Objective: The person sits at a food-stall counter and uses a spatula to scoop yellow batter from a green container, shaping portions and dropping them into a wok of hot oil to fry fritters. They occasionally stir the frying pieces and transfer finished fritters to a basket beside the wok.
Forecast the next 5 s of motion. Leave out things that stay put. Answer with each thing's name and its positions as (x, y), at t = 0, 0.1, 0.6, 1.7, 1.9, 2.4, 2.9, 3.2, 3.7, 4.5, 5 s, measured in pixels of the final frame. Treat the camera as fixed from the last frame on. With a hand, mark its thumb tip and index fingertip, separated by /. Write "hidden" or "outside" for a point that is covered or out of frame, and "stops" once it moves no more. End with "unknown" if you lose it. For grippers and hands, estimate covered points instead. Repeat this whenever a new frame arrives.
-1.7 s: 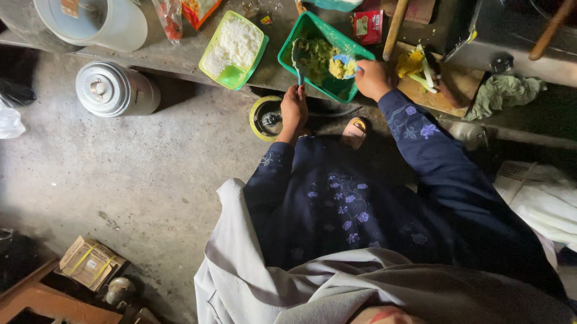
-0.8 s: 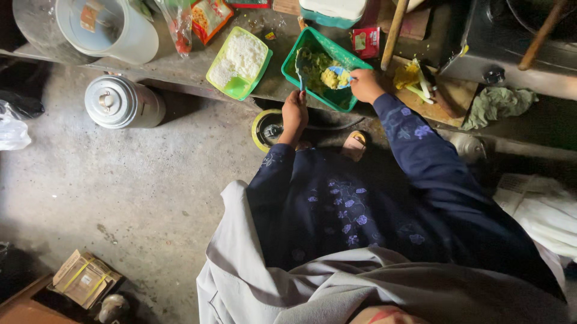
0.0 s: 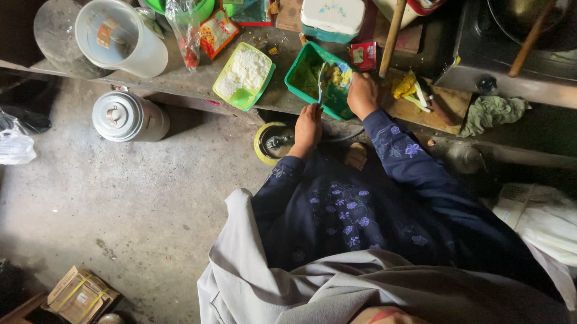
bright blue plastic spatula: (348, 76) (347, 76) (339, 76) (346, 78) (345, 67) (339, 78) (350, 74) (346, 60) (341, 72) (338, 66) (346, 76)
left hand: (322, 105)/(319, 102) (322, 105)/(320, 102) (328, 103)/(327, 101) (315, 105)/(326, 106) (310, 105)/(321, 107) (314, 105)/(326, 106) (310, 103)/(321, 104) (315, 102)/(322, 103) (316, 105)/(318, 104) (319, 103)/(319, 102) (311, 99)/(321, 102)
right hand: (348, 77)/(349, 74) (346, 79)/(347, 72) (342, 91)/(340, 72) (349, 87)/(344, 70) (349, 80)/(346, 60) (341, 89)/(338, 69) (351, 81)/(352, 71) (353, 75)/(351, 58) (352, 71)/(355, 72) (347, 75)/(348, 69) (350, 79)/(347, 70)

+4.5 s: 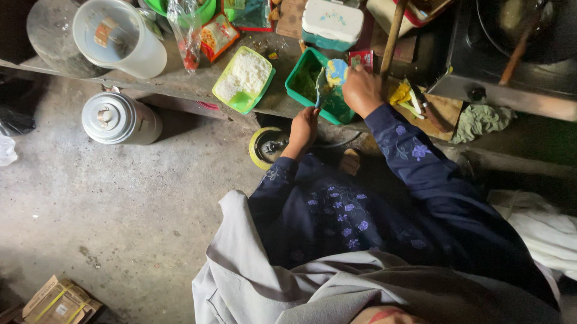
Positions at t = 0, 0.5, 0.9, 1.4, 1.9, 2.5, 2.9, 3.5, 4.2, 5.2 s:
grey-blue plastic spoon: (320, 86) (317, 84) (321, 85) (317, 88) (322, 86) (327, 77) (345, 65) (374, 56) (406, 45) (371, 47)
bright blue plastic spatula: (338, 72) (346, 82) (349, 72) (354, 62) (351, 73) (357, 55) (375, 49) (404, 44) (448, 54) outside
left hand: (319, 108)/(318, 106) (312, 104)/(321, 106) (315, 105)/(321, 108) (312, 108)/(320, 109) (316, 109)/(320, 110) (319, 102)/(324, 103) (336, 94)/(339, 95) (365, 87)/(367, 84) (396, 76)/(392, 75) (367, 79)/(367, 78)
right hand: (347, 80)/(348, 75) (350, 84)/(347, 76) (355, 80)/(354, 70) (365, 81)/(363, 67) (358, 91)/(349, 79) (370, 75)/(365, 62) (388, 72)/(385, 56) (415, 65)/(414, 50) (462, 60)/(455, 51) outside

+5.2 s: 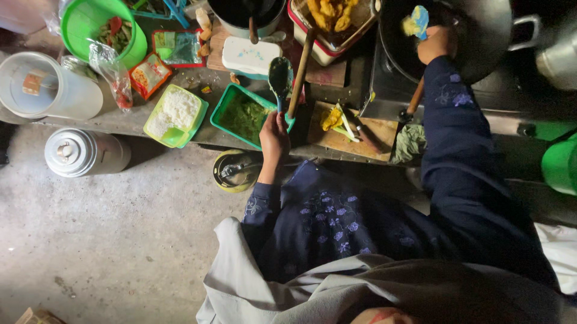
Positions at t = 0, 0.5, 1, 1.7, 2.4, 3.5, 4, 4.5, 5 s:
grey-blue plastic spoon: (280, 83) (242, 93) (222, 116) (233, 111) (232, 109) (242, 130) (247, 129) (237, 130) (240, 130)
bright blue plastic spatula: (420, 23) (429, 53) (272, 130) (256, 124) (257, 130) (257, 120) (259, 123) (264, 120) (251, 119)
left hand: (280, 113)/(283, 111) (249, 125)/(253, 122) (230, 139)/(236, 137) (235, 130)/(235, 128) (234, 128)/(237, 128) (241, 142)/(251, 141) (241, 142)/(253, 142) (233, 145)/(244, 145) (237, 147)/(242, 147)
right hand: (417, 28)/(418, 19) (426, 30)/(428, 27) (285, 139)/(282, 131) (254, 124)/(253, 126) (258, 131)/(252, 129) (261, 128)/(257, 112) (263, 132)/(257, 116) (271, 126)/(263, 111) (273, 128)/(255, 115)

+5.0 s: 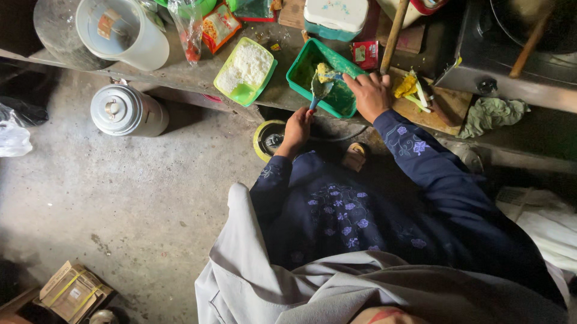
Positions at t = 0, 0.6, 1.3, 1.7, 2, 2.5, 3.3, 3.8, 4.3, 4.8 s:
grey-blue plastic spoon: (318, 88) (309, 92) (317, 90) (311, 89) (303, 89) (302, 88) (311, 89) (312, 84) (312, 79) (316, 73)
bright blue plastic spatula: (336, 76) (335, 73) (326, 74) (344, 71) (341, 79) (339, 76) (333, 67) (333, 70) (329, 56) (339, 54)
left hand: (314, 106)/(316, 108) (304, 111)/(306, 112) (308, 108)/(309, 107) (303, 107)/(306, 110) (300, 104)/(307, 105) (298, 105)/(302, 106) (308, 107)/(307, 109) (306, 104)/(310, 105) (309, 100)/(310, 102) (311, 94)/(315, 95)
right hand: (358, 87)/(341, 72) (342, 80)/(337, 63) (338, 87)/(328, 70) (345, 74)/(345, 67) (335, 77)/(336, 80) (344, 76)/(345, 73) (339, 77)/(342, 73) (341, 73)/(339, 66) (342, 55)/(344, 58) (349, 56)/(349, 58)

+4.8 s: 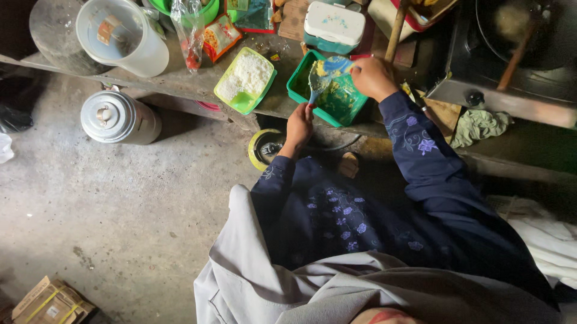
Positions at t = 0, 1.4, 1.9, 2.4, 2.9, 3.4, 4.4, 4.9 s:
grey-blue plastic spoon: (316, 83) (407, 46) (436, 44) (440, 48) (427, 51) (409, 57) (293, 85) (312, 75)
bright blue plastic spatula: (339, 66) (452, 28) (463, 35) (457, 59) (565, 6) outside (341, 88) (333, 85)
left hand: (311, 103)/(315, 104) (387, 75)/(389, 78) (418, 72)/(415, 75) (425, 74)/(420, 77) (413, 80)/(411, 80) (401, 86)/(397, 86) (297, 110)/(297, 109) (313, 98)/(302, 86)
right hand: (349, 67)/(348, 69) (458, 57)/(463, 42) (471, 58)/(473, 44) (472, 68)/(464, 60) (565, 18)/(568, 1) outside (350, 96)/(346, 88) (337, 89)/(333, 83)

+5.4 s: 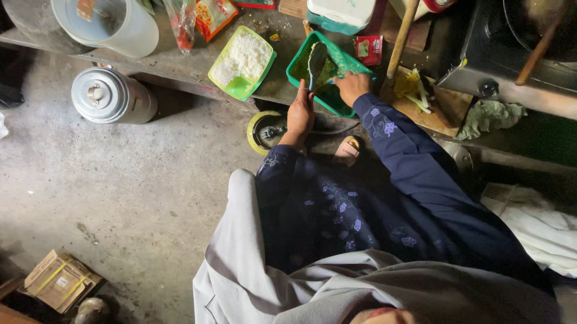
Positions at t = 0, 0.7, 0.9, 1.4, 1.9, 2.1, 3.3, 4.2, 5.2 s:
grey-blue plastic spoon: (316, 63) (316, 66) (316, 67) (316, 68) (306, 64) (301, 72) (333, 73) (320, 81) (306, 82)
bright blue plastic spatula: (332, 81) (338, 81) (333, 81) (336, 85) (339, 91) (348, 86) (354, 70) (340, 63) (348, 71)
left hand: (315, 89)/(303, 71) (313, 93)/(300, 75) (313, 92)/(302, 73) (311, 95)/(301, 76) (304, 90)/(302, 81) (300, 96)/(304, 98) (323, 96)/(330, 97) (310, 104)/(313, 105) (299, 99)/(306, 104)
right hand: (333, 79)/(328, 74) (342, 89)/(337, 83) (335, 82)/(330, 78) (341, 92)/(336, 86) (342, 96)/(336, 90) (352, 92)/(347, 83) (357, 76)/(354, 56) (355, 78)/(354, 59) (354, 81)/(348, 63)

